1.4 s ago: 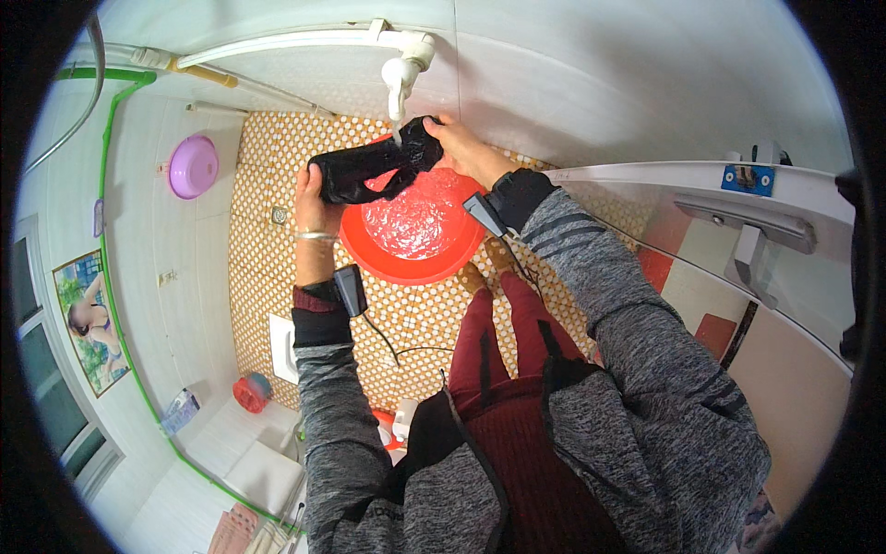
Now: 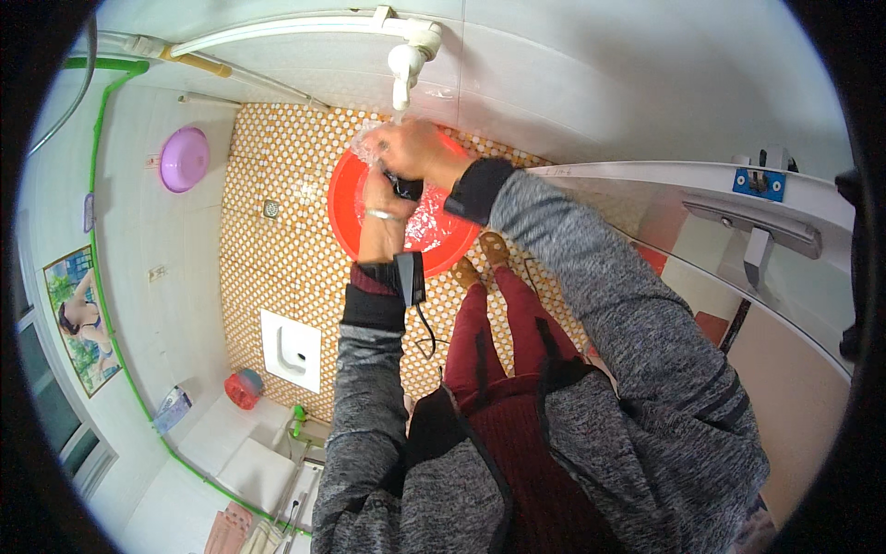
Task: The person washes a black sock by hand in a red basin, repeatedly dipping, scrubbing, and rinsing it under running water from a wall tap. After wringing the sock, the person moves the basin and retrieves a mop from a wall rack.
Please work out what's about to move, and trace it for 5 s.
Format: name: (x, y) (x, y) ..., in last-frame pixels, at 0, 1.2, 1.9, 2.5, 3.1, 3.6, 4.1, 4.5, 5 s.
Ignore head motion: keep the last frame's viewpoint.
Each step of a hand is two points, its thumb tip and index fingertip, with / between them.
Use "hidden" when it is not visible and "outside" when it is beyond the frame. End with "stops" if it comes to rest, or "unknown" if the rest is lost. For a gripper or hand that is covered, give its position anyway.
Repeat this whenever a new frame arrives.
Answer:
black sock: (403, 181) (404, 153) (374, 151) (401, 162) (392, 153) (397, 157) (392, 139) (400, 161) (399, 163)
left hand: (380, 153)/(400, 146) (376, 144)/(389, 135) (321, 146)/(345, 141) (376, 139)/(393, 138) (359, 147)/(388, 144) (368, 159)/(399, 136) (365, 152)/(390, 143) (380, 137)/(396, 138) (376, 142)/(394, 145)
right hand: (366, 158)/(376, 155) (382, 139)/(387, 134) (389, 142)/(394, 134) (360, 137)/(384, 142) (385, 122)/(399, 114) (407, 122)/(400, 133) (356, 174)/(357, 173) (386, 124)/(395, 124) (372, 132)/(385, 133)

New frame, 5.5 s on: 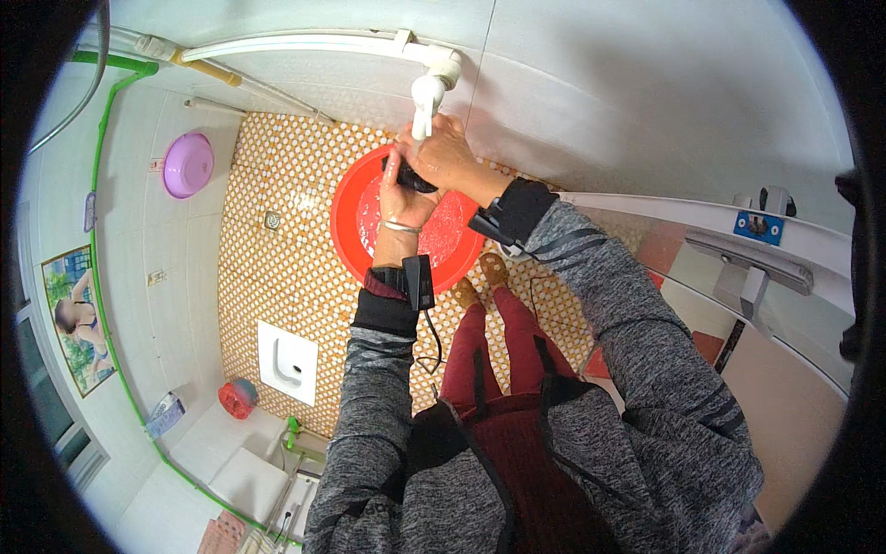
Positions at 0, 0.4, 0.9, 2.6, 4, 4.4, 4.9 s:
black sock: (413, 175) (420, 149) (418, 162) (421, 150) (345, 287) (345, 293) (344, 299)
left hand: (395, 149)/(419, 136) (413, 128)/(425, 123) (408, 134)/(418, 131) (402, 128)/(414, 118) (349, 280)/(356, 266) (369, 257)/(372, 261) (364, 291)/(370, 300)
right hand: (405, 150)/(407, 144) (456, 121)/(463, 88) (426, 135)/(433, 77) (443, 129)/(429, 88) (313, 287)/(288, 269) (306, 249)/(305, 250) (300, 294)/(298, 294)

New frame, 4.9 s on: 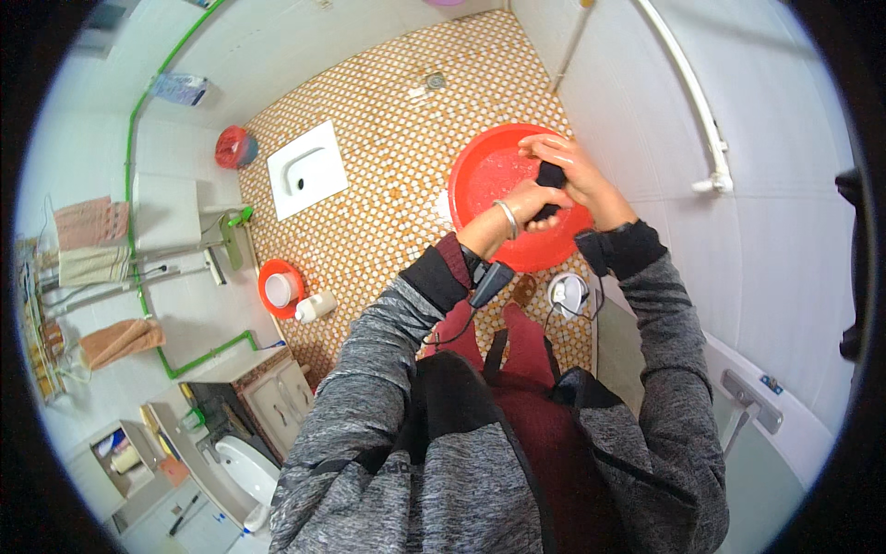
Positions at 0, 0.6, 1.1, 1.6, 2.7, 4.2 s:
black sock: (550, 187) (575, 224) (561, 202) (451, 205) (339, 303) (280, 355)
large red basin: (521, 197) (521, 197) (521, 197) (521, 197) (470, 213) (376, 190)
left hand: (566, 200)/(557, 209) (593, 230)/(585, 235) (566, 201)/(554, 202) (459, 220)/(444, 210) (361, 305)/(345, 300) (291, 347)/(283, 347)
right hand: (537, 146)/(524, 143) (556, 158)/(541, 170) (574, 154)/(568, 168) (553, 212)/(557, 214) (509, 256)/(528, 247) (369, 187)/(376, 188)

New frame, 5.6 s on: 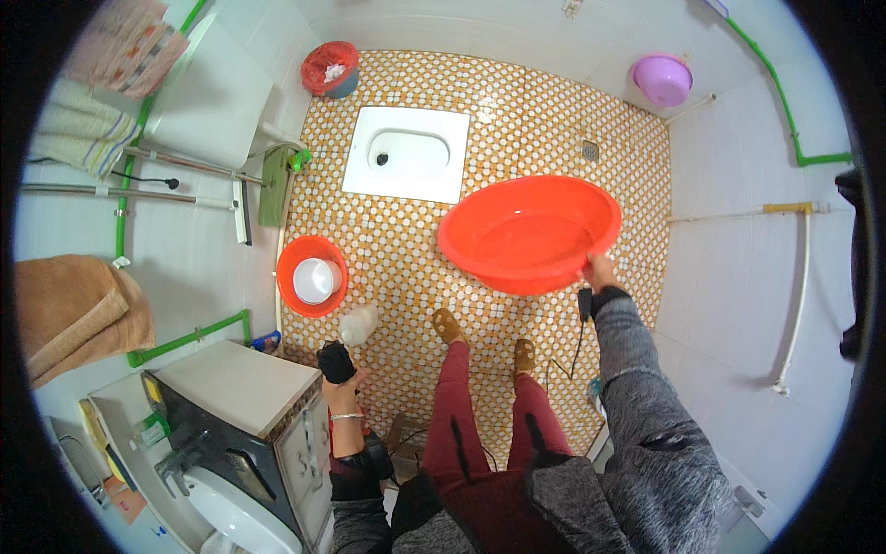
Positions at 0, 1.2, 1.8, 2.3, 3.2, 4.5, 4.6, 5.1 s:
black sock: (335, 363) (488, 338) (461, 376) (370, 473) outside outside outside outside
large red basin: (530, 234) (590, 317) stops
white tap handle: (775, 397) (775, 397) (774, 377) (775, 368) (781, 399) stops
small wooden chair: (406, 446) (406, 446) (406, 446) (406, 446) (406, 446) (411, 478) (411, 478) (414, 485)
left hand: (363, 368)/(351, 363) (497, 361)/(489, 340) (482, 397)/(469, 373) (404, 474)/(390, 481) outside (446, 550)/(453, 536) (442, 553)/(449, 536) (456, 546)/(455, 537)
right hand: (589, 251)/(587, 249) (644, 377)/(648, 379) (781, 375)/(776, 382) (775, 361)/(774, 365) (741, 375)/(744, 372) outside outside/(476, 552) outside

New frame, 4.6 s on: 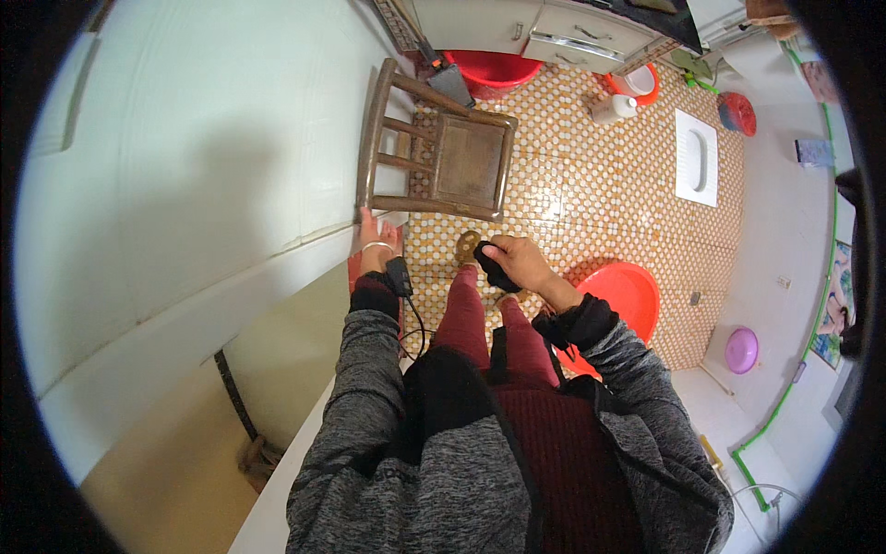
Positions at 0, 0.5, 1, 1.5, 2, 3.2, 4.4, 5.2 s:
black sock: (494, 267) (481, 253) (430, 236) (394, 228) (395, 224) hidden hidden hidden
long-handled squeegee mop: outside outside outside outside outside outside hidden (764, 88)
left hand: (360, 206)/(373, 213) (384, 224)/(399, 220) (410, 265)/(396, 235) (384, 251)/(376, 238) (389, 236)/(382, 220) (718, 82)/(718, 81) (748, 45)/(740, 39) (758, 54)/(757, 52)
right hand: (486, 249)/(490, 251) (471, 244)/(477, 243) (422, 262)/(433, 258) (426, 201)/(422, 203) (578, 260)/(576, 254) (746, 141)/(742, 139) unknown

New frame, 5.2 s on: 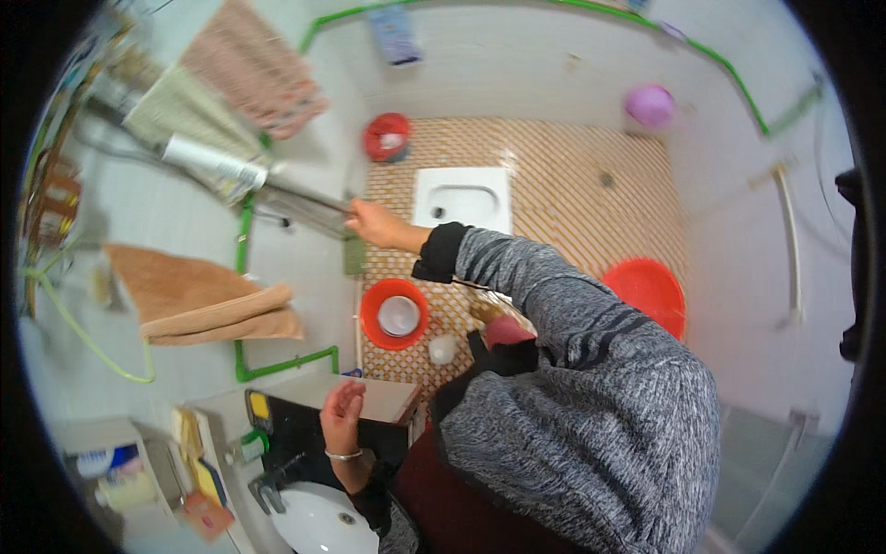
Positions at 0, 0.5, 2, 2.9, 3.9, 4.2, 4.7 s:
long-handled squeegee mop: (353, 212) (539, 381) (680, 454) (673, 445) (524, 317) (493, 300) (508, 311)
left hand: (359, 398)/(349, 380) (456, 428)/(436, 354) (637, 446)/(645, 440) (614, 442)/(617, 434) (485, 377)/(488, 369) (584, 337)/(580, 338) (564, 343)/(559, 341)
right hand: (347, 225)/(354, 216) (480, 350)/(484, 343) (620, 437)/(620, 437) (600, 423)/(599, 423) (610, 391)/(606, 395) (632, 395)/(631, 398) (640, 402)/(637, 402)

